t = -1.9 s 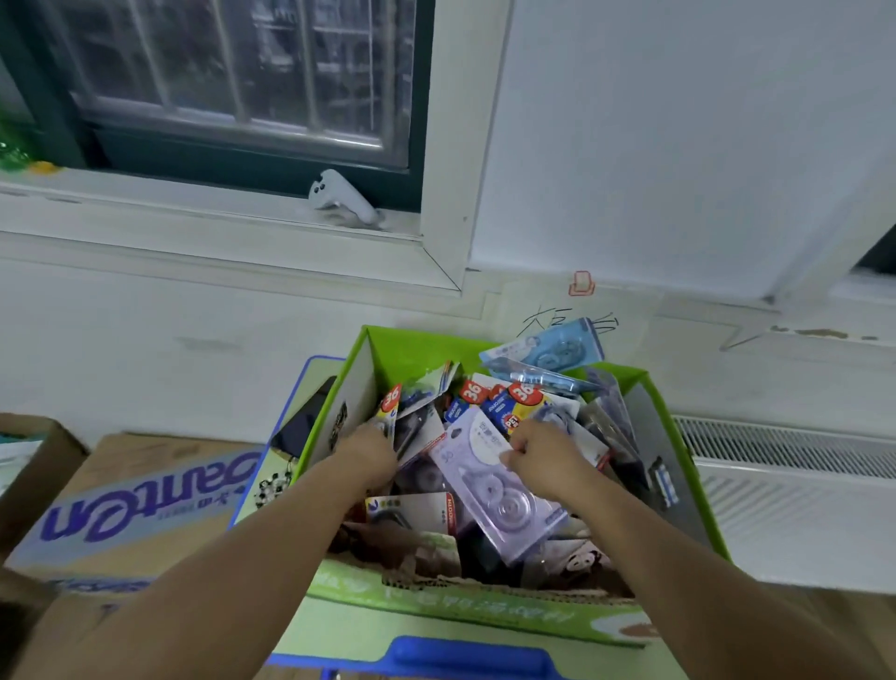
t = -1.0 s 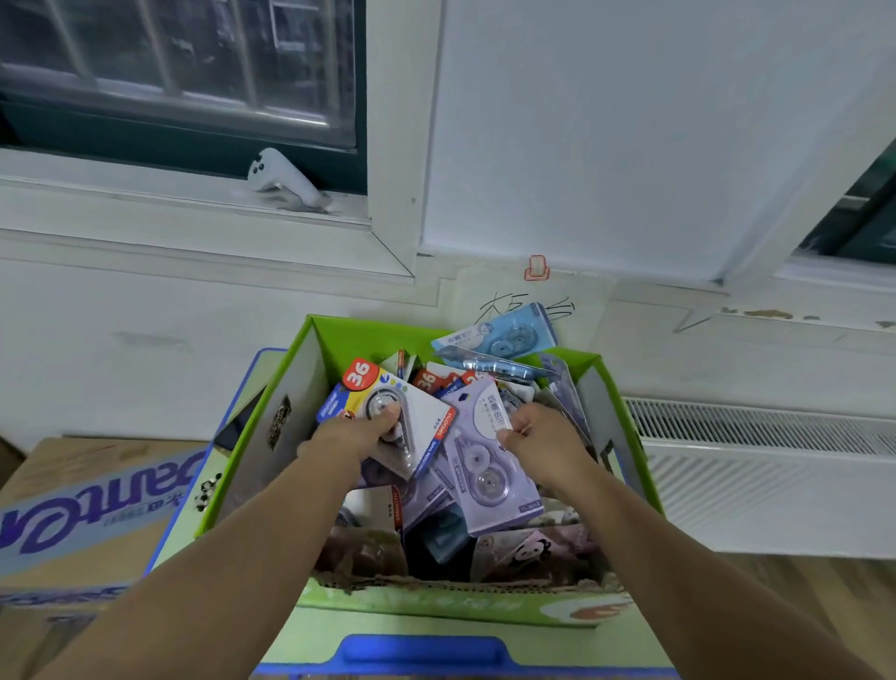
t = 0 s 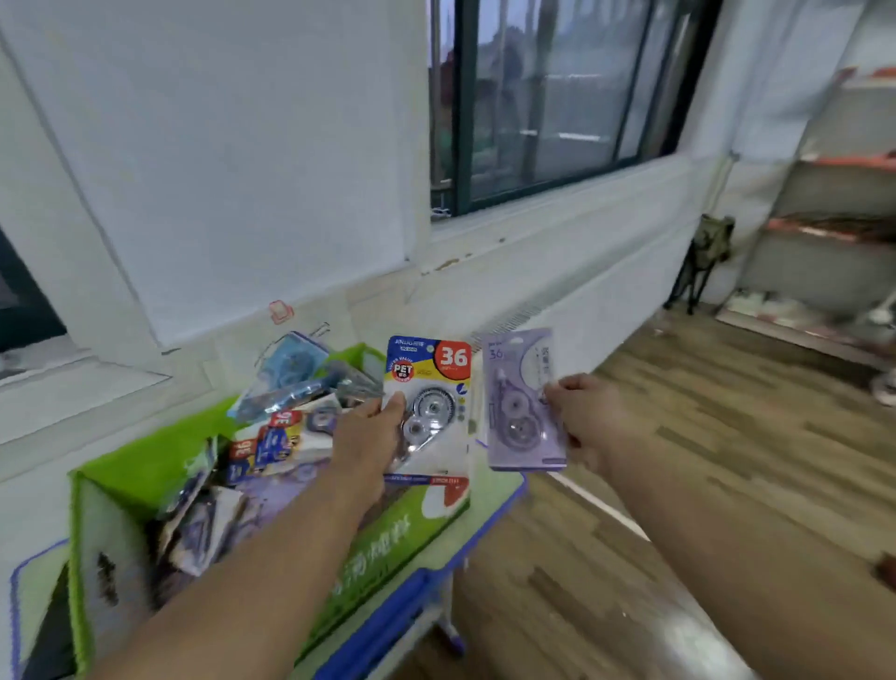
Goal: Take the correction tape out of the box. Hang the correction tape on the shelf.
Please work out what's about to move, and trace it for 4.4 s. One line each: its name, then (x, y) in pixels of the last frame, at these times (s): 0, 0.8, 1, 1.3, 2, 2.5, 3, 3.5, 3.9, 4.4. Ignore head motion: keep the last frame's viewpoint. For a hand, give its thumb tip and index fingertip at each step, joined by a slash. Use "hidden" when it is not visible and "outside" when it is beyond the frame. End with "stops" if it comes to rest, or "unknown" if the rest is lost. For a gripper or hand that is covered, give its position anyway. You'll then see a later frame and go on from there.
gray correction tape in red, blue and white pack: (427, 407) outside outside outside outside outside outside outside outside outside
purple correction tape pack: (524, 400) hidden hidden hidden hidden outside outside outside outside hidden
left hand: (403, 389)/(409, 400) outside outside outside outside outside outside outside outside outside

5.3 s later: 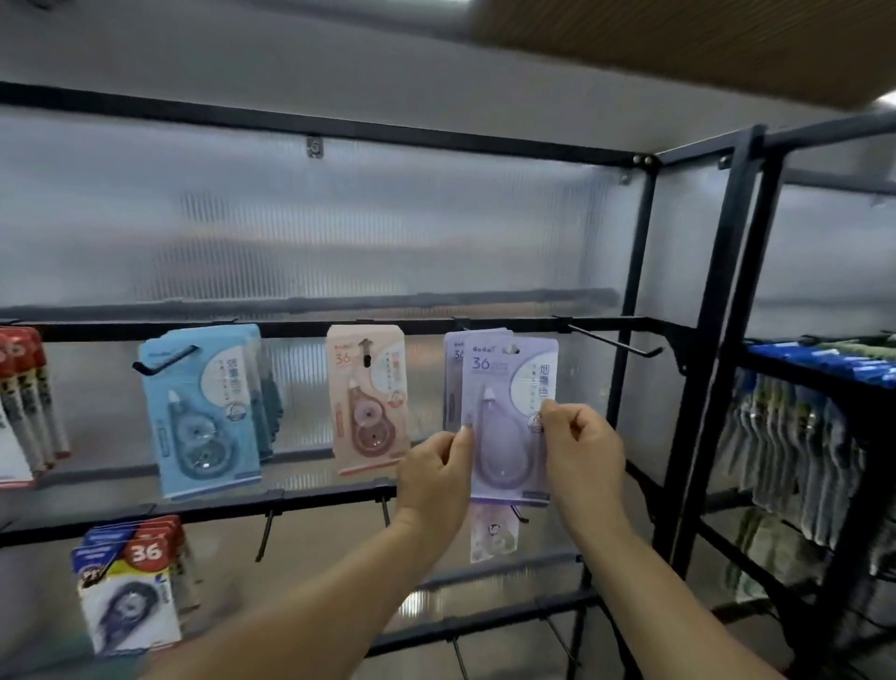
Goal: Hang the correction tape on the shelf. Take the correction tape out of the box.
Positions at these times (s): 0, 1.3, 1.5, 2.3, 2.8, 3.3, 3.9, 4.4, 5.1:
purple correction tape pack: (510, 418) (476, 391) stops
left hand: (468, 424)/(469, 469) (145, 598)/(160, 596) outside unknown
right hand: (549, 400)/(537, 419) (151, 550)/(168, 599) outside unknown

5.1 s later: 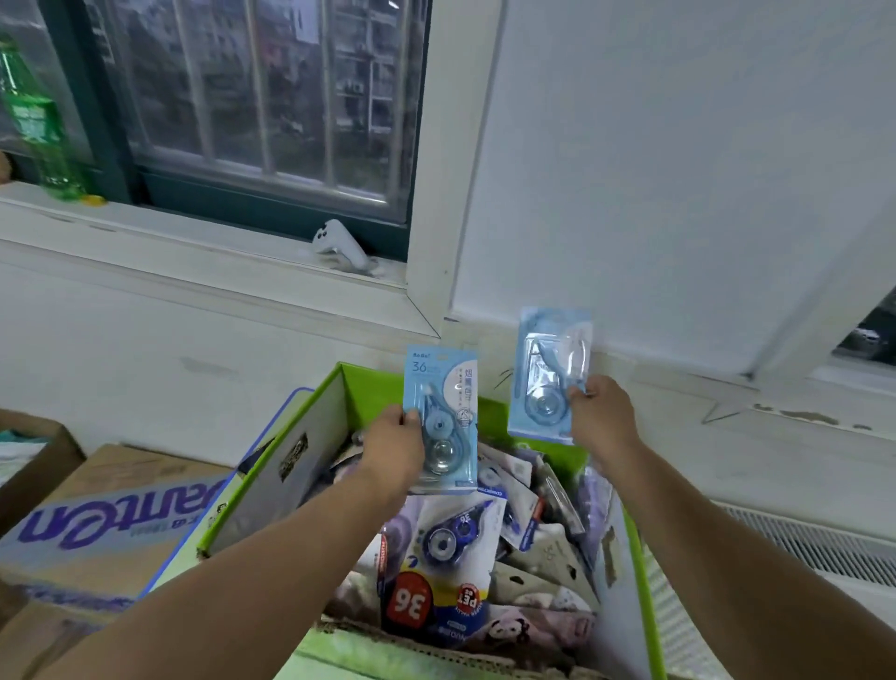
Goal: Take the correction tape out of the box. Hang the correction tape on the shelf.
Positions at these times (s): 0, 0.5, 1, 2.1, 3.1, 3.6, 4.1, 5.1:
light blue correction tape pack: (441, 418) (606, 425) outside hidden hidden hidden hidden hidden
light blue correction tape pack: (550, 374) (730, 462) hidden hidden hidden hidden hidden hidden
left hand: (408, 410)/(421, 422) (565, 401)/(587, 422) outside unknown
right hand: (570, 387)/(565, 392) (738, 482)/(724, 489) outside unknown

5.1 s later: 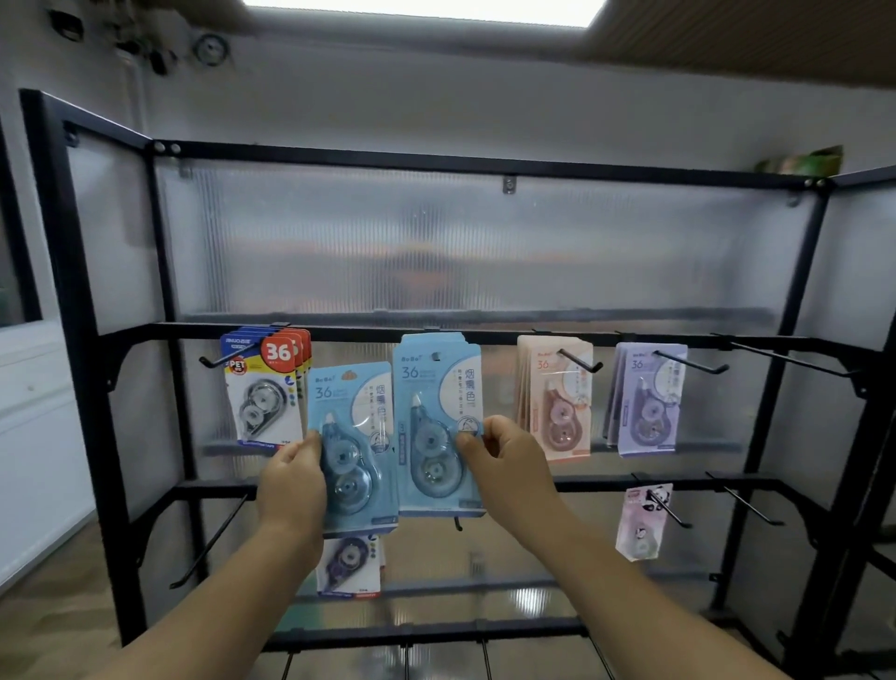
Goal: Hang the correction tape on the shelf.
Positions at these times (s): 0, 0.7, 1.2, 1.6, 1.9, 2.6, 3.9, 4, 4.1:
light blue correction tape pack: (351, 449) (341, 455) (335, 461) (335, 461) (331, 464) (408, 451) (445, 441) (442, 436) (438, 427)
light blue correction tape pack: (438, 429) (434, 429) (429, 438) (434, 436) (436, 430) (437, 344) (437, 344) (437, 344) hidden
left hand: (322, 429)/(341, 441) (314, 436)/(336, 445) (307, 439)/(329, 449) (307, 438)/(327, 450) (302, 442)/(322, 454) (373, 427)/(397, 440) (406, 450)/(426, 473) (405, 449)/(425, 466) (400, 450)/(417, 464)
right hand: (460, 427)/(461, 441) (453, 423)/(459, 441) (452, 433)/(457, 448) (459, 433)/(460, 449) (457, 424)/(461, 443) (434, 422)/(454, 456) (468, 402)/(470, 430) (464, 395)/(467, 425) (461, 392)/(468, 422)

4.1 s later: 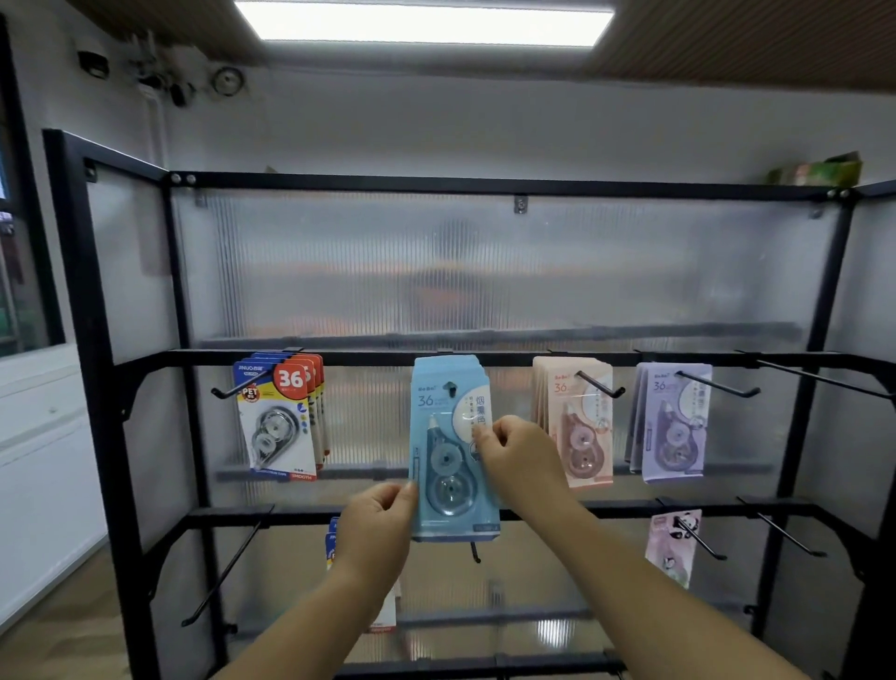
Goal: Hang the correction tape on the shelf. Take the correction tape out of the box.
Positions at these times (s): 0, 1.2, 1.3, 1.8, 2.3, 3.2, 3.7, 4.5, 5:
light blue correction tape pack: (454, 457) (453, 437) stops
left hand: (415, 481)/(433, 496) (269, 643)/(295, 664) outside unknown
right hand: (476, 418)/(485, 450) (278, 605)/(321, 638) (178, 650)/outside unknown

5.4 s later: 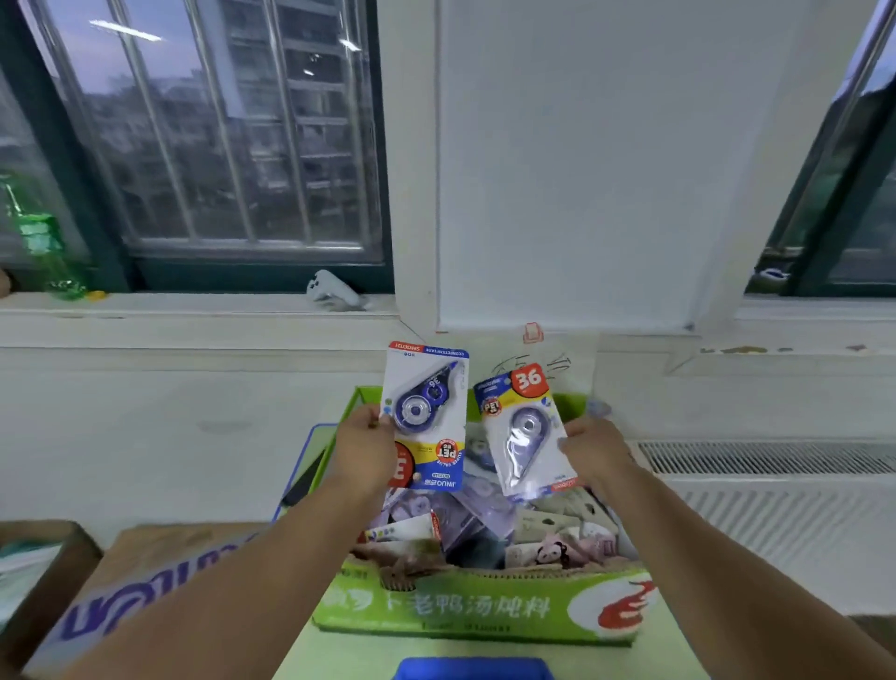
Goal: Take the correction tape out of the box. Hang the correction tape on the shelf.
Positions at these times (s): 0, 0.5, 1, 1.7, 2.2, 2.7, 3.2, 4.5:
navy correction tape in red, blue and white pack: (423, 416) (548, 444) hidden hidden hidden hidden hidden hidden
navy correction tape in red, blue and white pack: (525, 432) (693, 436) hidden hidden hidden hidden hidden hidden
left hand: (385, 412)/(402, 418) (506, 439)/(512, 447) unknown
right hand: (563, 442)/(557, 432) (724, 471)/(719, 476) unknown

